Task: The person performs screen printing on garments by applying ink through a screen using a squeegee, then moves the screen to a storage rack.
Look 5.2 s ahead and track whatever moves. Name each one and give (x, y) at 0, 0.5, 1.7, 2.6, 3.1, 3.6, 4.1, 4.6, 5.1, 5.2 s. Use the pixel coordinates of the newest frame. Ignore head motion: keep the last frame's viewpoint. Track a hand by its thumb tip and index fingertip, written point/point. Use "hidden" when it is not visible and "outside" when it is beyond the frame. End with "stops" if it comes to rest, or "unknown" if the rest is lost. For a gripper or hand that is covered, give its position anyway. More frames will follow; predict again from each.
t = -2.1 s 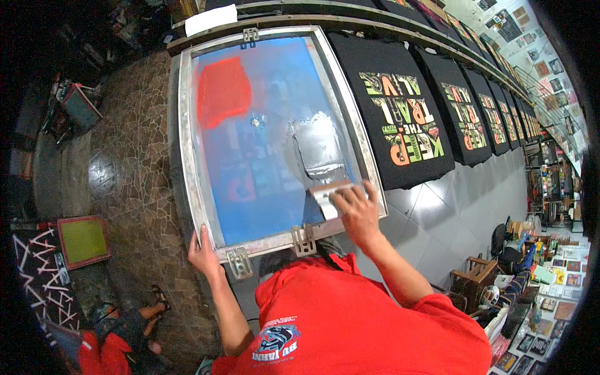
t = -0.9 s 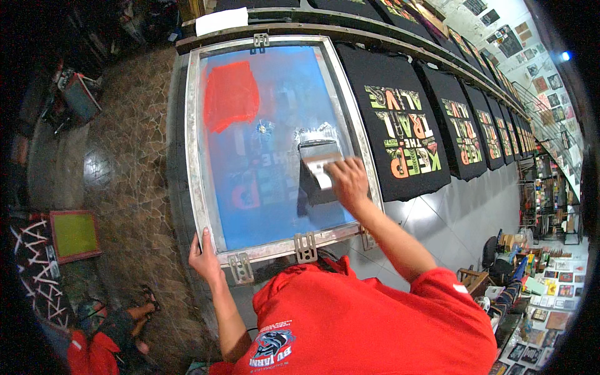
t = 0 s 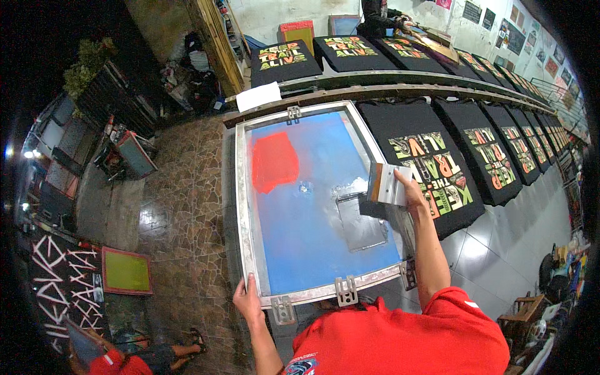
blue screen printing frame: (316, 201) (241, 213) (161, 151) (190, 85) (211, 62) (230, 47) (245, 36) (273, 34) (281, 45) (279, 44)
metal-handled squeegee: (389, 185) (324, 201) (195, 150) (208, 82) (227, 67) (241, 54) (245, 48) (257, 48) (248, 57) (245, 56)
left hand: (250, 277)/(246, 276) (192, 307)/(202, 306) unknown
right hand: (396, 170)/(392, 175) (334, 186)/(330, 187) (194, 139)/(210, 136) (209, 72)/(218, 79) (229, 60)/(234, 67) (243, 47)/(247, 53) (245, 43)/(249, 47) (255, 42)/(259, 52) (244, 50)/(244, 62) (241, 50)/(242, 61)

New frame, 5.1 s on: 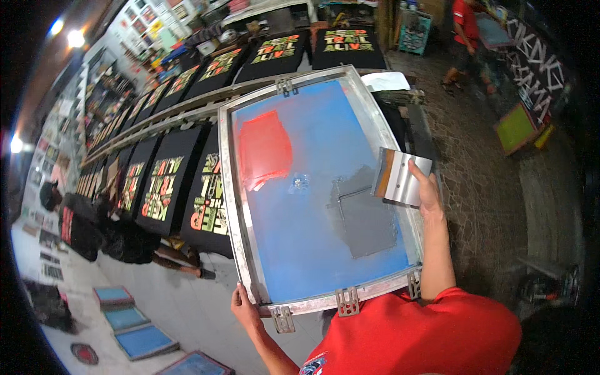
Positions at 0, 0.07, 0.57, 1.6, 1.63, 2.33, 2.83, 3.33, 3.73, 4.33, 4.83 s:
blue screen printing frame: (317, 192) (321, 193) (338, 201) (350, 196) stops
metal-handled squeegee: (401, 177) (407, 186) (419, 211) (398, 200) (394, 201) (383, 247) (382, 243) (383, 193) (384, 249) (381, 217) (430, 213)
left hand: (238, 286)/(245, 286) (236, 276)/(241, 275) (248, 254)/(248, 251) (270, 251)/(266, 247) (269, 253)/(266, 247) (268, 259)/(274, 262) (270, 260)/(274, 264) (270, 256)/(274, 260) (270, 257)/(273, 261) (271, 258)/(273, 260) (271, 255)/(273, 256)
right hand: (410, 162)/(407, 167) (418, 171)/(413, 173) (431, 200)/(426, 202) (405, 208)/(409, 198) (402, 206)/(404, 197) (386, 255)/(384, 246) (387, 249)/(384, 239) (393, 191)/(385, 186) (389, 254)/(385, 247) (392, 220)/(386, 212) (430, 201)/(431, 203)

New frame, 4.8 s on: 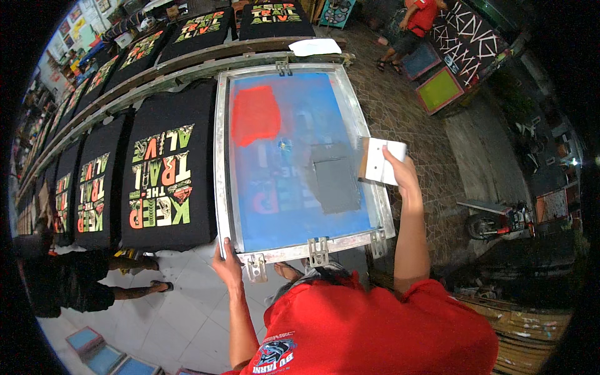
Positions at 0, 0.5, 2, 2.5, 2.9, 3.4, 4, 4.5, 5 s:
blue screen printing frame: (298, 159) (289, 156) (157, 177) (175, 178) (173, 178) (173, 179) (173, 179) (169, 180) (154, 182)
metal-handled squeegee: (382, 161) (376, 148) (233, 167) (180, 167) (183, 214) (182, 182) (187, 244) (183, 163) (229, 189)
left hand: (225, 239)/(226, 240) (217, 231)/(213, 228) (123, 243)/(123, 242) (125, 242)/(127, 240) (127, 241)/(130, 241) (125, 240)/(128, 240) (125, 241)/(127, 240) (124, 236)/(128, 237) (118, 240)/(124, 255)
right hand: (381, 149)/(380, 152) (385, 138)/(376, 139) (235, 157)/(244, 155) (186, 165)/(181, 160) (189, 213)/(183, 214) (190, 181)/(187, 178) (191, 248)/(187, 239) (185, 173)/(188, 161) (231, 173)/(238, 173)

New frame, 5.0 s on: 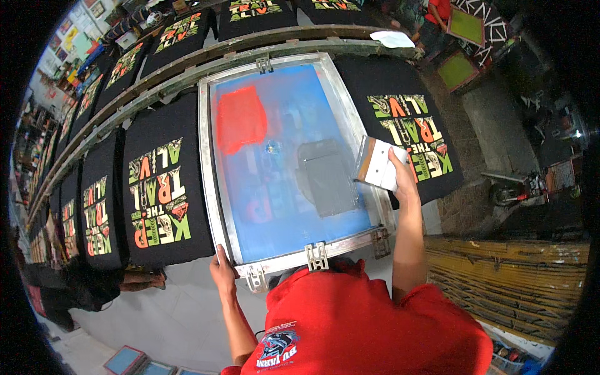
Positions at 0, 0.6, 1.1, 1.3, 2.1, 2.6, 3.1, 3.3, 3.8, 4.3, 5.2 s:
blue screen printing frame: (288, 161) (290, 162) (436, 219) (441, 249) (433, 305) (438, 326) (416, 315) (388, 311) (239, 268) (153, 208) (174, 193)
metal-handled squeegee: (380, 164) (392, 154) (499, 288) (486, 322) (468, 347) (454, 370) (451, 357) (440, 357) (365, 307) (226, 185) (195, 195)
left hand: (217, 245)/(227, 262) (210, 246)/(221, 254) (337, 240)/(320, 241) (358, 252)/(340, 247) (349, 311)/(330, 303) (366, 321)/(345, 309) (325, 316)/(312, 305) (281, 309)/(275, 300) (168, 287)/(177, 290) (126, 267)/(128, 263) (129, 252)/(133, 248)
right hand: (389, 148)/(382, 149) (406, 143)/(396, 139) (511, 291)/(507, 278) (499, 327)/(496, 315) (479, 355)/(480, 342) outside/(469, 362) (463, 365)/(463, 351) (453, 365)/(454, 347) (385, 315)/(383, 293) (230, 175)/(233, 169) (187, 194)/(200, 187)

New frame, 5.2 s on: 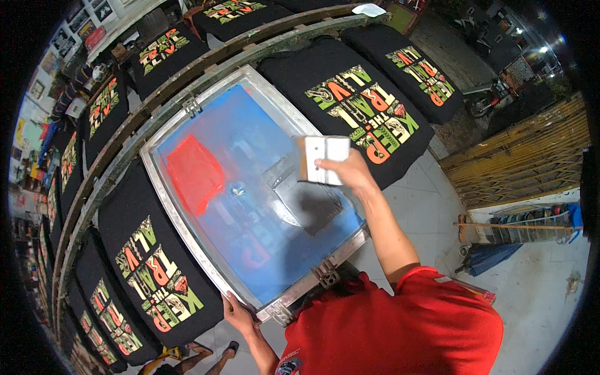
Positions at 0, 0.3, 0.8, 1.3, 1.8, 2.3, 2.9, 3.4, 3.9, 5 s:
blue screen printing frame: (255, 194) (254, 194) (254, 192) (255, 192) (255, 193) (254, 194) (256, 192) (256, 194) (256, 199) (319, 161)
metal-handled squeegee: (322, 159) (297, 186) (289, 173) (285, 177) (332, 226) (283, 168) (319, 213) (292, 182) (335, 155) (416, 151)
left hand: (228, 293)/(226, 287) (232, 302)/(240, 300) (236, 306)/(248, 309) (240, 300)/(255, 306) (241, 301)/(254, 305) (239, 300)/(252, 304) (241, 300)/(251, 301) (239, 300)/(252, 302) (236, 303)/(249, 304) (237, 262)/(236, 264)
right hand: (318, 160)/(321, 151) (304, 190)/(299, 178) (298, 167)/(289, 165) (296, 169)/(286, 169) (346, 223)/(332, 222) (294, 158)/(285, 163) (334, 214)/(324, 212) (304, 174)/(293, 172) (336, 139)/(333, 139) (434, 146)/(423, 141)

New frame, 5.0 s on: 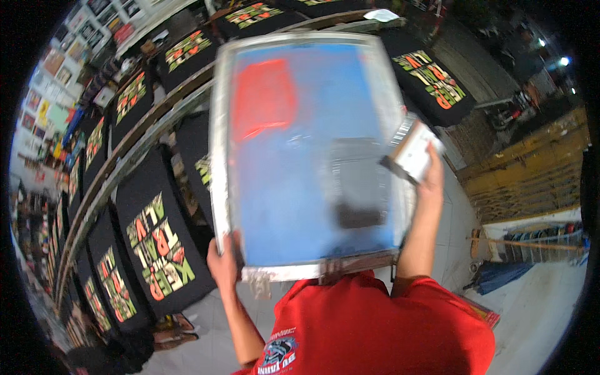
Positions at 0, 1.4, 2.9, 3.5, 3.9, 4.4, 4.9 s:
blue screen printing frame: (307, 152) (401, 321) (151, 261) (157, 250) (173, 242) stops
metal-handled squeegee: (412, 150) (452, 365) (189, 218) (196, 216) (183, 240) (173, 259) (166, 258)
left hand: (227, 236)/(228, 240) (304, 318)/(297, 307) (145, 313)/(147, 309) (152, 312)/(152, 306) (153, 311)/(154, 306) (155, 317)/(159, 314) (157, 316)/(161, 314)
right hand: (429, 144)/(420, 140) outside/(467, 360) (186, 209)/(191, 204) (192, 205)/(201, 203) (177, 243)/(186, 233) (178, 267)/(179, 252) (174, 260)/(167, 255)

